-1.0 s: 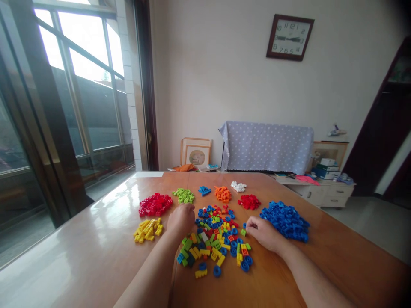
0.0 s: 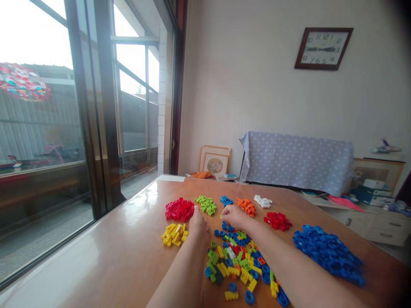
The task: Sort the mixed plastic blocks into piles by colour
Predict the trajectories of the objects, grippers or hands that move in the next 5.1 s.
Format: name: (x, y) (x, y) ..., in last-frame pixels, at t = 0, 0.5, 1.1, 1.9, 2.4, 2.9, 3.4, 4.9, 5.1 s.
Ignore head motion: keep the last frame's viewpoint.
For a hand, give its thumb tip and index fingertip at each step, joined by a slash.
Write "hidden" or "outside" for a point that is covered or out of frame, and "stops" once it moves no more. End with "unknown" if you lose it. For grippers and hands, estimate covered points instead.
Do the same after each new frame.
blue ring block: (278, 248) (278, 248) (278, 248) (278, 248) (294, 238) (309, 229) hidden hidden hidden
right hand: (223, 220)/(224, 217) (217, 213)/(219, 213) (213, 214)/(214, 213) (276, 225)/(274, 227) (279, 249)/(276, 245) (306, 230)/(306, 228) (300, 226)/(296, 223) (278, 230)/(275, 226) (277, 227)/(274, 223)

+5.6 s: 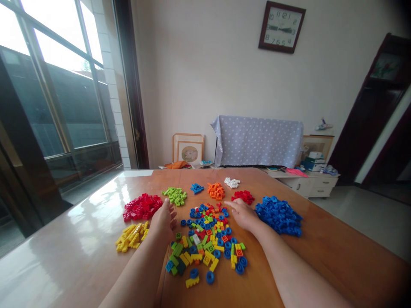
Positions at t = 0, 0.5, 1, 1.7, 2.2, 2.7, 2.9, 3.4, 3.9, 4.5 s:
small red block: hidden (235, 210) (244, 204) hidden hidden hidden hidden hidden hidden hidden
left hand: (171, 200)/(175, 204) (171, 199)/(175, 205) (172, 199)/(176, 205) (172, 199)/(176, 205) (172, 200)/(176, 204) (173, 199)/(176, 204) (175, 199)/(178, 205) (204, 213)/(200, 217) (191, 224)/(192, 220) (187, 247)/(191, 237)
right hand: (234, 211)/(226, 204) (240, 210)/(238, 210) (247, 207)/(245, 204) (248, 201)/(247, 198) (240, 208)/(238, 207) (241, 212)/(238, 211) (235, 215)/(232, 214) (231, 219)/(227, 215) (229, 218)/(229, 220) (224, 223)/(223, 227)

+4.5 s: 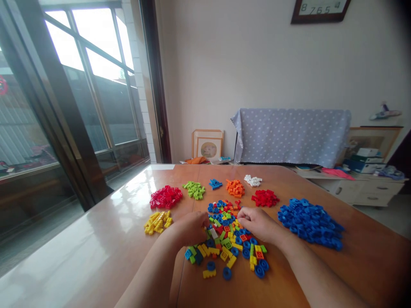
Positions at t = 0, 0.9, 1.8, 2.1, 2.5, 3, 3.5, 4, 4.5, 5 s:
left hand: (204, 239)/(208, 229) (204, 204)/(197, 199) (200, 202)/(184, 205) (198, 202)/(182, 205) (196, 202)/(181, 207) (202, 206)/(190, 212) (200, 208)/(193, 213) (199, 211)/(194, 220) (190, 227)/(184, 235) (203, 232)/(204, 225)
right hand: (242, 221)/(242, 224) (242, 219)/(242, 222) (240, 219)/(241, 223) (240, 220)/(241, 224) (241, 220)/(242, 224) (242, 219)/(242, 222) (244, 219)/(243, 222) (247, 217)/(245, 218) (248, 215)/(247, 218) (251, 215)/(250, 218)

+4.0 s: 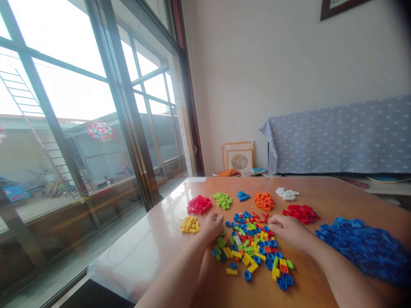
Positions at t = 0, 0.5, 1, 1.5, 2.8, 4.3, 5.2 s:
small lime green block: (222, 234) (222, 234) hidden hidden (220, 196) hidden hidden
left hand: (224, 217)/(221, 224) (216, 228)/(211, 235) (227, 234)/(229, 229) (230, 241)/(232, 237) (225, 197)/(223, 195) (225, 228)/(232, 227) (234, 230)/(233, 229)
right hand: (270, 227)/(270, 229) (272, 226)/(273, 230) (275, 227)/(276, 230) (276, 227)/(275, 229) (277, 224)/(276, 225) (278, 230)/(277, 230) (274, 237)/(272, 237)

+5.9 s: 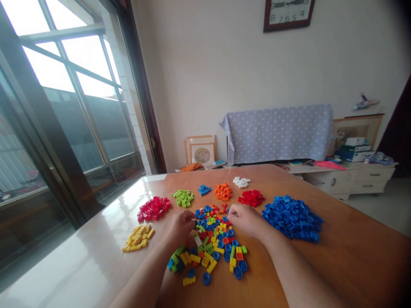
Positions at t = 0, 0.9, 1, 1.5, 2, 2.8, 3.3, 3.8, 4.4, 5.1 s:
small blue block: (196, 218) (213, 218) (220, 218) (273, 200) hidden hidden hidden hidden hidden hidden
left hand: (193, 224)/(194, 220) (217, 218)/(213, 218) (214, 216)/(210, 215) (193, 208)/(190, 210) (191, 208)/(189, 210) (194, 217)/(197, 218) (198, 223)/(202, 224) (202, 227)/(205, 230) (205, 232)/(209, 232) (208, 231)/(211, 229)
right hand: (232, 218)/(233, 222) (215, 225)/(212, 221) (221, 222)/(219, 218) (271, 201)/(269, 201) (269, 194)/(266, 189) (222, 230)/(212, 227) (226, 231)/(219, 234) (224, 233)/(220, 236) (214, 234)/(218, 232) (210, 223)/(213, 222)

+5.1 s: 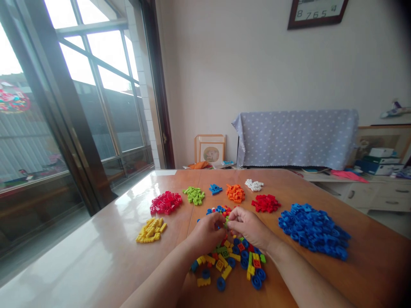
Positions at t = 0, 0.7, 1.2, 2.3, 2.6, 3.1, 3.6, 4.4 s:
blue ring block: (200, 222) (200, 222) (200, 222) (200, 222) (204, 222) (223, 217) (258, 210) hidden
left hand: (225, 232)/(227, 230) (192, 215)/(196, 212) (199, 211)/(201, 213) unknown
right hand: (228, 223)/(230, 223) (232, 217)/(231, 218) (233, 215)/(232, 219) (239, 211)/(238, 215) (235, 216)/(237, 221) (228, 227)/(224, 215) (259, 216)/(252, 211) (276, 205)/(270, 200)

